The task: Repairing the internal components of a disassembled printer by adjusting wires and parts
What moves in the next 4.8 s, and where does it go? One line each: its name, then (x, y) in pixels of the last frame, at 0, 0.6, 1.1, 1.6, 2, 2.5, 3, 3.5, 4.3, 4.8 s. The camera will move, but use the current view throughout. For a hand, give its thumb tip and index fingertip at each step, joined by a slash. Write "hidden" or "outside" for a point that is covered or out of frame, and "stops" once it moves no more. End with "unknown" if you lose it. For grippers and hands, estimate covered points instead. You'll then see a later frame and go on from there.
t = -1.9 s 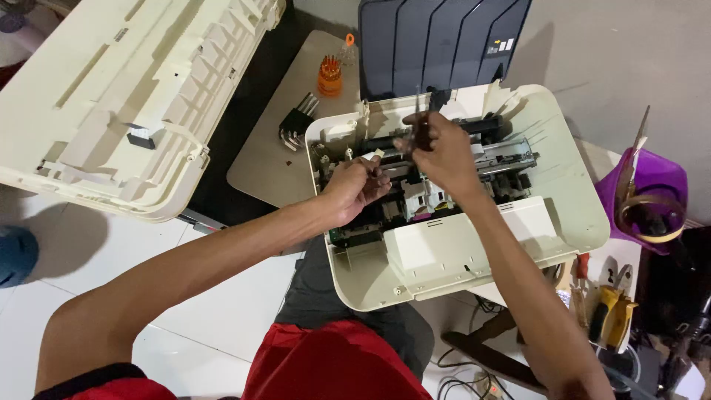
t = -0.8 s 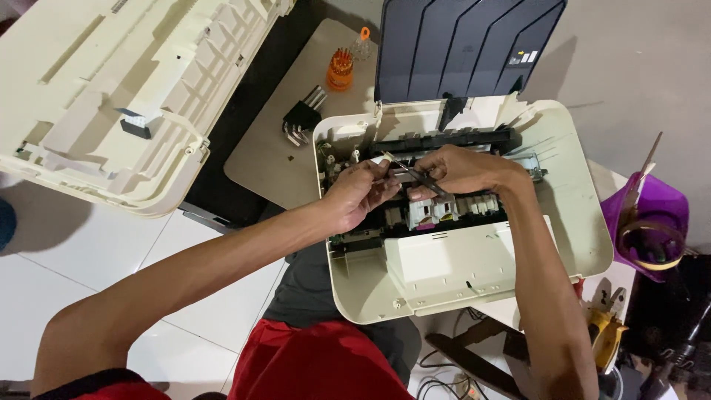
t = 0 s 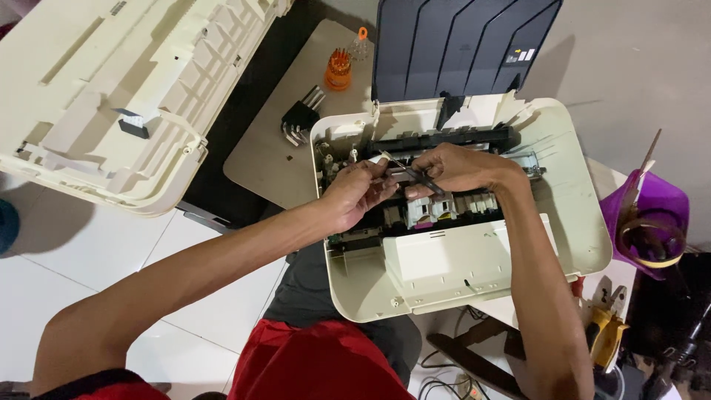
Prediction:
black scissors with red-trimmed handles: (413, 173) (413, 173) (413, 172) (413, 171) (413, 170) (412, 171) (456, 133) (651, 199) hidden hidden
left hand: (385, 161)/(381, 172) (383, 163)/(384, 172) (385, 162)/(382, 172) (384, 166)/(390, 166) (384, 164)/(390, 161) (384, 161)/(389, 164) (385, 156)/(388, 163) (383, 153)/(382, 159) (373, 171)/(379, 166) (381, 162)/(387, 163)
right hand: (414, 197)/(408, 184) (410, 200)/(405, 191) (409, 198)/(404, 188) (413, 200)/(407, 187) (411, 200)/(404, 188) (407, 201)/(405, 189) (448, 152)/(454, 140) (664, 213)/(688, 227) (626, 233)/(631, 233) (398, 153)/(398, 147)

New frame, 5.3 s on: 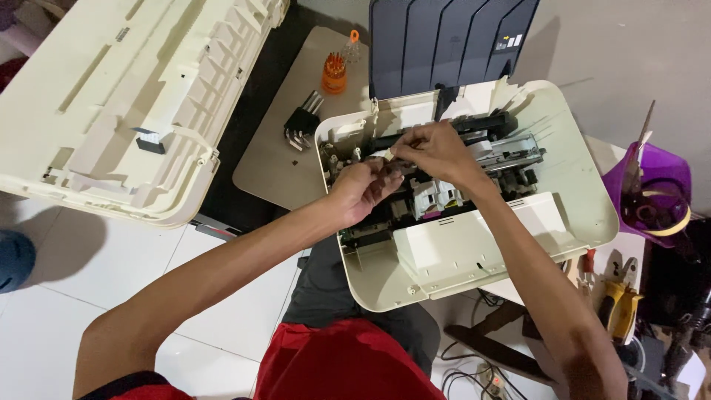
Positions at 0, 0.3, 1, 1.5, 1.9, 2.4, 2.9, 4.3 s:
left hand: (382, 161)/(389, 167) (379, 158)/(385, 169) (371, 161)/(388, 146) (372, 165)/(376, 152) (377, 169)/(377, 151) (375, 167)/(373, 150) (371, 163)/(367, 157) (373, 156)/(370, 150)
right hand: (393, 144)/(393, 145) (392, 147)/(392, 147) (389, 150)/(387, 157) (387, 149)/(390, 163) (386, 150)/(392, 164) (383, 158)/(385, 167) (396, 149)/(387, 160) (392, 153)/(388, 144)

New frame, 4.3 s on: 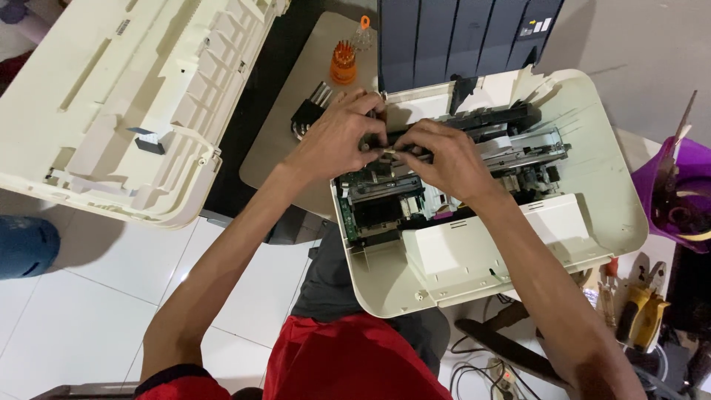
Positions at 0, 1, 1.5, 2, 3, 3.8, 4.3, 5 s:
black scissors with red-trimmed handles: hidden hidden hidden (599, 173) (487, 167) (491, 170) (498, 156) (495, 158)
thin printer wire with white taped end: (388, 153) (382, 153) (387, 151) (381, 148) (465, 140) (462, 143) (364, 159) (364, 159)
left hand: (380, 153)/(377, 147) (385, 158)/(389, 148) (374, 152)/(392, 141) (374, 146)/(394, 136) (474, 143)/(479, 137) (470, 145)/(472, 141) (522, 321)/(555, 325) (512, 365)/(501, 359)
right hand: (401, 150)/(396, 141) (688, 173)/(695, 198) (678, 196)/(677, 189) (614, 155)/(610, 144) (482, 168)/(479, 151) (486, 170)/(481, 153) (495, 164)/(496, 148) (497, 167)/(497, 151)

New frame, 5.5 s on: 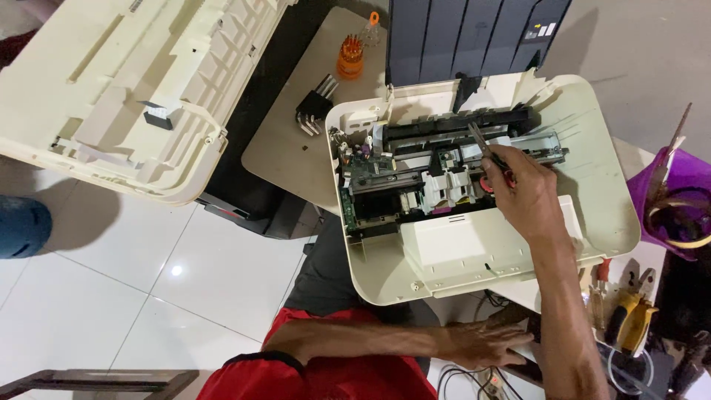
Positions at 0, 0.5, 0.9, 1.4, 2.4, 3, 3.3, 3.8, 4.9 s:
black scissors with red-trimmed handles: (489, 156) (489, 160) (495, 154) (498, 158) (462, 173) (443, 125) (430, 133) (427, 139) (438, 135)
thin printer wire with white taped end: (364, 150) (364, 150) (374, 144) (378, 141) (380, 145) (398, 146) stops
right hand: (490, 163)/(490, 148) (491, 168)/(489, 152) (493, 165)/(495, 151) (494, 163)/(496, 149) (453, 176)/(457, 174) (416, 131)/(415, 135) (404, 141)/(405, 141) (402, 145)/(399, 137) (401, 140)/(405, 144)

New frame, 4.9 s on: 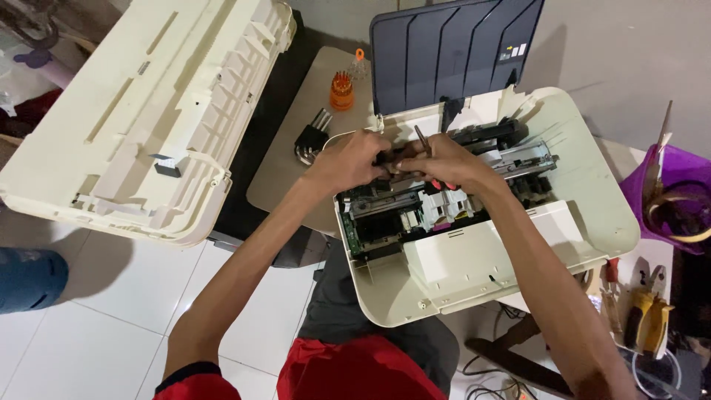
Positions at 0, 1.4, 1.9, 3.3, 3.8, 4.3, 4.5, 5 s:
black scissors with red-trimmed handles: (429, 154) (426, 149) (427, 148) (426, 150) (424, 147) (423, 161) (423, 166) (422, 180)
left hand: (381, 172)/(383, 157) (379, 173)/(382, 162) (375, 174)/(380, 162) (395, 172)/(393, 158) (392, 160)/(394, 172) (386, 163)/(386, 173) (382, 162)/(383, 168) (382, 165)/(384, 166)
right hand: (395, 163)/(398, 165) (398, 168)/(401, 162) (395, 167)/(395, 163) (401, 161)/(406, 164) (395, 153)/(397, 155) (393, 157)/(389, 160) (392, 158)/(389, 159) (411, 183)/(409, 171)

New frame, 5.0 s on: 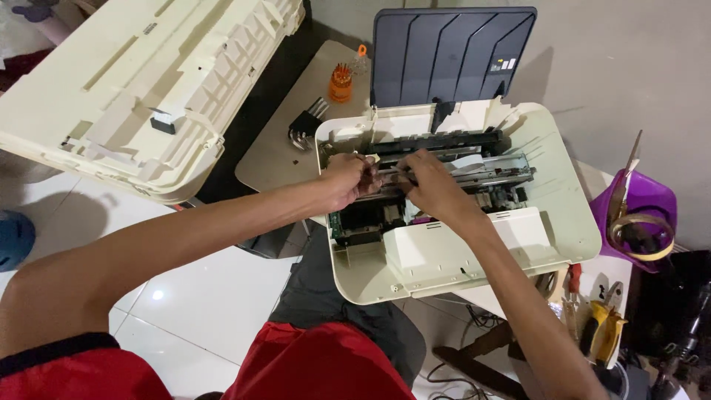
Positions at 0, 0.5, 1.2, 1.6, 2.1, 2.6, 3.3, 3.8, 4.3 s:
black scissors with red-trimmed handles: (409, 176) (428, 174) (435, 177) (434, 164) (411, 161) (400, 141) (385, 142) (387, 137) (397, 123)
thin printer wire with white taped end: (372, 159) (376, 158) (377, 153) (377, 154) (377, 154) (372, 149) (366, 145) (363, 145) (360, 141)
left hand: (373, 159)/(375, 161) (373, 160)/(377, 165) (377, 153)/(378, 161) (378, 154)/(378, 160) (373, 158)/(373, 161) (371, 150)/(373, 155) (382, 159)/(385, 158) (370, 149)/(360, 147) (369, 141)/(371, 140)
right hand: (398, 177)/(398, 166) (434, 190)/(420, 176) (449, 178)/(431, 165) (445, 180)/(434, 151) (404, 172)/(403, 160) (401, 149)/(390, 116) (393, 148)/(379, 121) (390, 144)/(384, 119) (393, 137)/(390, 112)

